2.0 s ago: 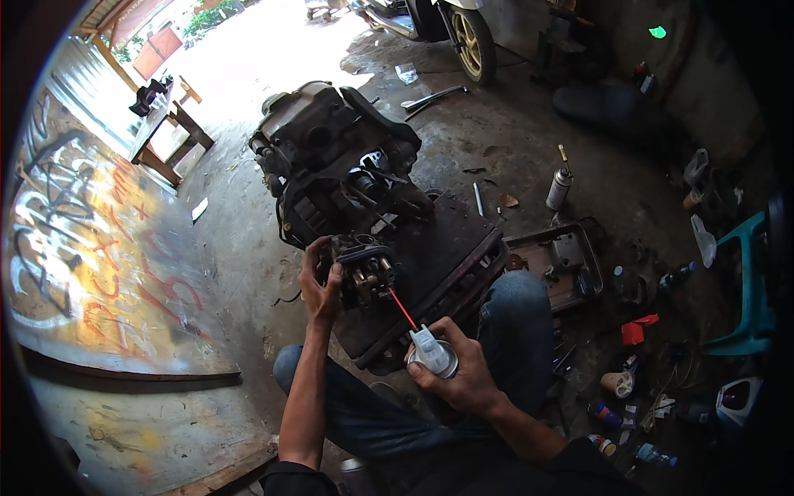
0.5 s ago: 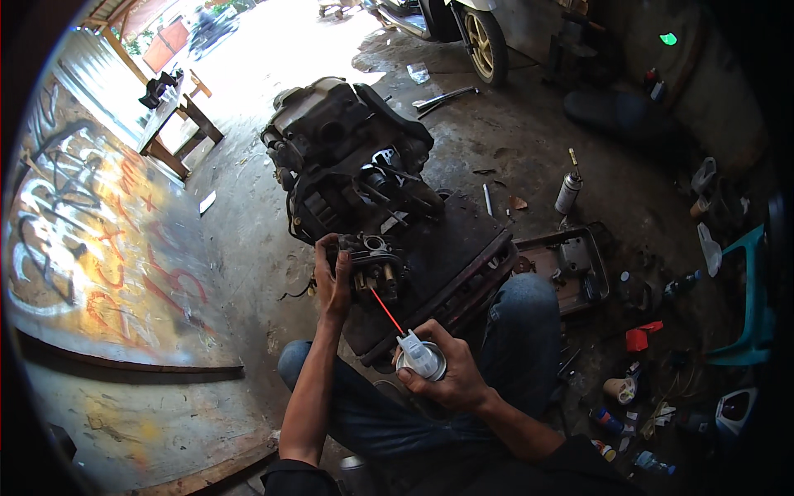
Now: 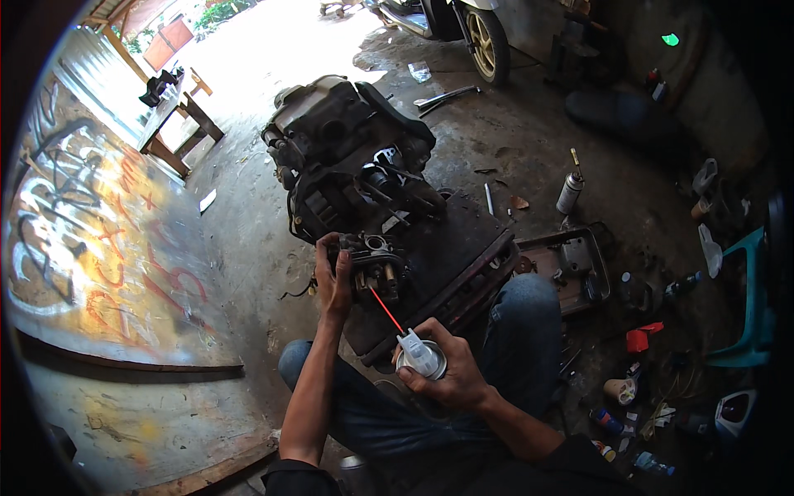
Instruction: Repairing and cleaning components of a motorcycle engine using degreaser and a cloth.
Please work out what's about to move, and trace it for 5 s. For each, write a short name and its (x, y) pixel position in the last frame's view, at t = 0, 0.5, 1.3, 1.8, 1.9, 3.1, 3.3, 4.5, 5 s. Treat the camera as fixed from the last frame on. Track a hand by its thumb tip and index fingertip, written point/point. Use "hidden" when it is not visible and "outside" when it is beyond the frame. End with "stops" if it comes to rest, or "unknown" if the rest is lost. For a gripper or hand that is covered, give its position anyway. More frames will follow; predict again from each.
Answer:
aerosol spray can with red straw: (422, 362) (427, 369) (411, 354) (409, 353) (406, 350) (407, 350) (410, 359) (403, 348) (406, 351)
right hand: (396, 374)/(406, 346) (405, 380)/(412, 353) (390, 364)/(399, 337) (386, 363)/(395, 336) (383, 361)/(392, 335) (386, 358)/(395, 334) (389, 367)/(397, 343) (381, 354)/(392, 333) (382, 359)/(393, 335)

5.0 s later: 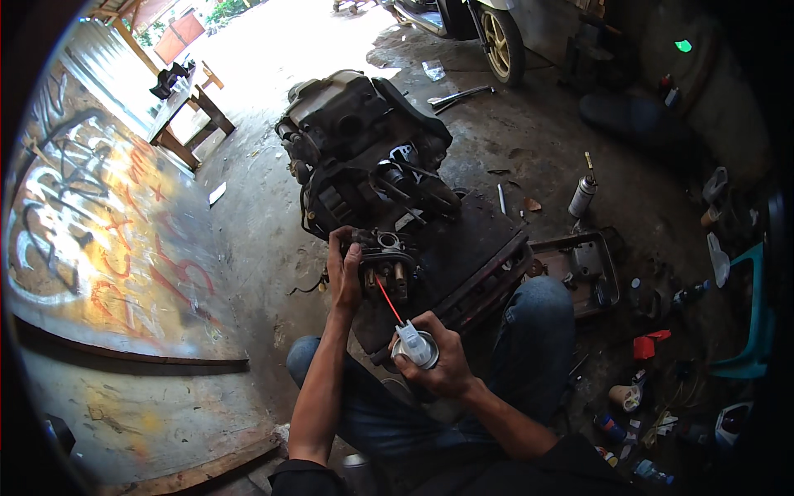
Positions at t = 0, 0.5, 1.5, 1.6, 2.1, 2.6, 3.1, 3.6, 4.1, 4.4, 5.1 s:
left hand: (355, 245)/(353, 230) (355, 245)/(353, 231) (363, 245)/(360, 230) (365, 244)/(361, 230) (367, 242)/(364, 229) (368, 240)/(365, 228) (362, 232)/(363, 229) (369, 236)/(363, 232) (378, 240)/(367, 234) (377, 238)/(366, 232) (357, 238)/(367, 232)

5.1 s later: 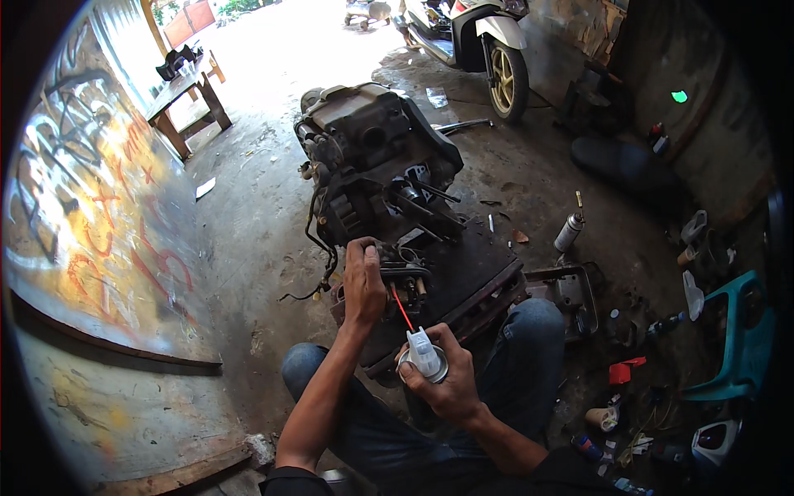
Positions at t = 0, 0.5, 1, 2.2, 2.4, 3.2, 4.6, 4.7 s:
aerosol spray can with red straw: (423, 362) (419, 351) (416, 350) (425, 351) (428, 349) (441, 357) stops
right hand: (398, 366)/(415, 346) (396, 353)/(412, 336) (393, 351)/(409, 335) (402, 351)/(416, 335) (405, 351)/(420, 334) (417, 360)/(432, 342) stops

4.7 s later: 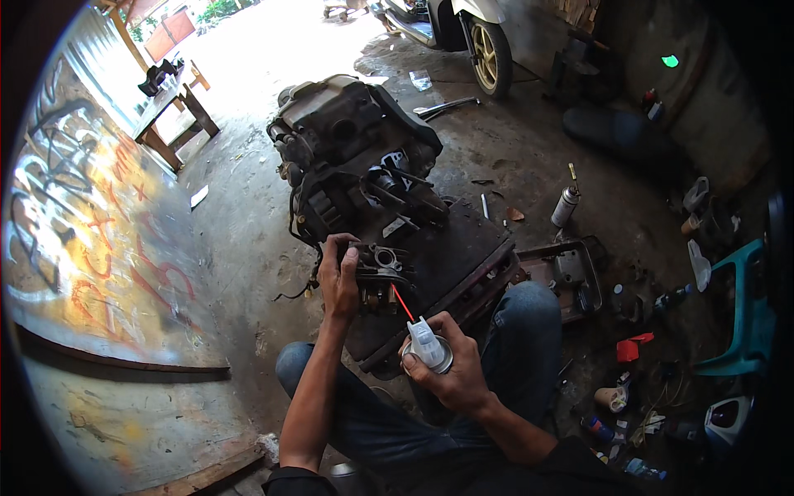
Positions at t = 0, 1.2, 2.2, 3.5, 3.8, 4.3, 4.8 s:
aerosol spray can with red straw: (428, 353) (424, 350) (421, 379) (415, 385) (412, 384) (436, 381) (623, 365)
left hand: (351, 250)/(354, 243) (348, 247)/(352, 242) (337, 248)/(344, 242) (339, 250)/(339, 246) (338, 248)/(339, 245) (339, 245)/(344, 242) (341, 245)/(333, 245)
right hand: (404, 358)/(417, 338) (398, 358)/(414, 337) (399, 385)/(415, 359) (396, 393)/(410, 368) (393, 391)/(408, 364) (421, 389)/(434, 365) (629, 355)/(638, 348)

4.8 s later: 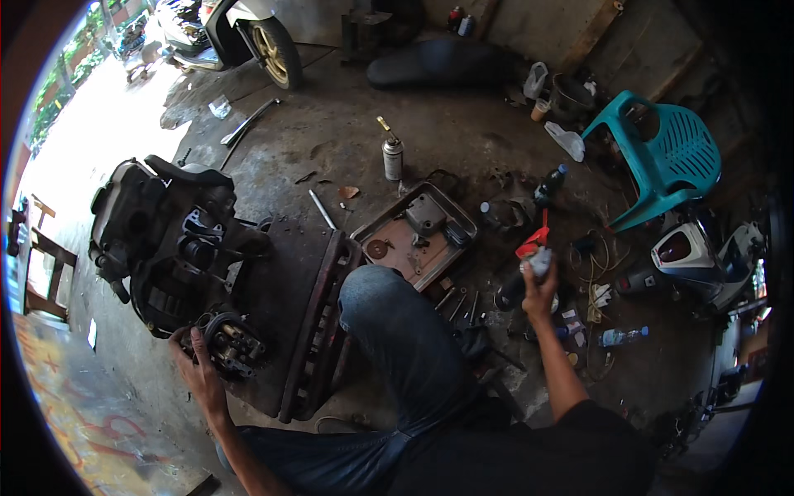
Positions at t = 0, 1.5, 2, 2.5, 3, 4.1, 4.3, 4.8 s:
aerosol spray can with red straw: (526, 275) (505, 293) stops
metal engine cylinder head: (231, 343) (248, 332) (247, 326) (242, 332) (241, 328) (238, 335) (233, 333) (240, 332)
dark blue cloth: (633, 310) (633, 310) (633, 310) (633, 310) (633, 310) (633, 310) (606, 296) (336, 335)
left hand: (191, 331)/(190, 331) (234, 311)/(209, 310) (237, 302)/(210, 300) (229, 305)/(203, 312) (230, 303)/(206, 310) (212, 309)/(197, 315) (208, 314)/(195, 318) (215, 321)/(209, 317)
right hand: (526, 265)/(533, 253) (496, 370)/(503, 371) (574, 302)/(579, 297) (547, 258)/(554, 256) (543, 254)/(551, 250) (613, 276)/(621, 286) (638, 262)/(641, 274) (478, 256)/(472, 224)

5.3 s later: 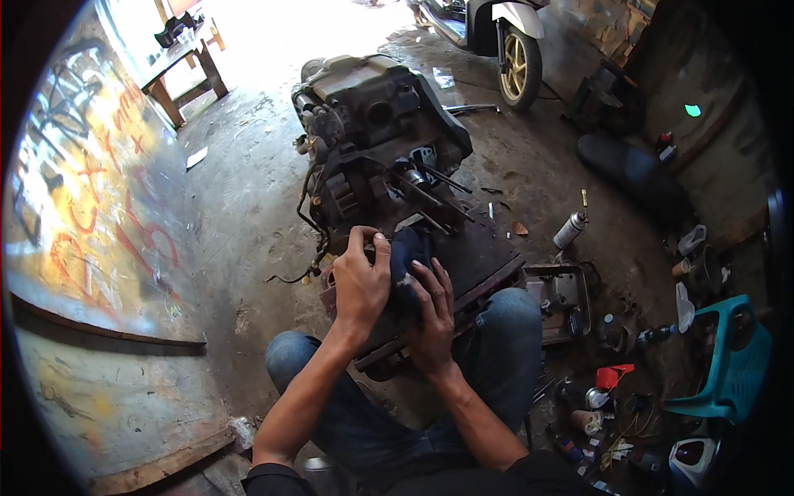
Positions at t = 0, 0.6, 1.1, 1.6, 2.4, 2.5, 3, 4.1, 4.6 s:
metal engine cylinder head: (388, 279) (396, 271) (389, 274) (388, 282) (381, 276) (368, 285) (381, 276) (366, 273) (382, 275)
dark blue cloth: (411, 263) (417, 278) (436, 309) (394, 261) (422, 274) (377, 257) (432, 288) (394, 252) (417, 254)
left hand: (383, 234)/(378, 236) (390, 232)/(388, 230) (362, 238)/(367, 236) (353, 253)/(359, 246) (338, 254)/(344, 251) (341, 251)/(344, 249) (335, 248)/(336, 249) (326, 249)/(333, 250) (343, 250)/(345, 246)
right hand: (412, 302)/(416, 276) (392, 293)/(405, 277) (439, 321)/(444, 305) (424, 264)/(413, 258) (431, 275)/(434, 258) (390, 288)/(403, 258) (426, 313)/(439, 285) (412, 278)/(411, 265) (412, 287)/(418, 263)

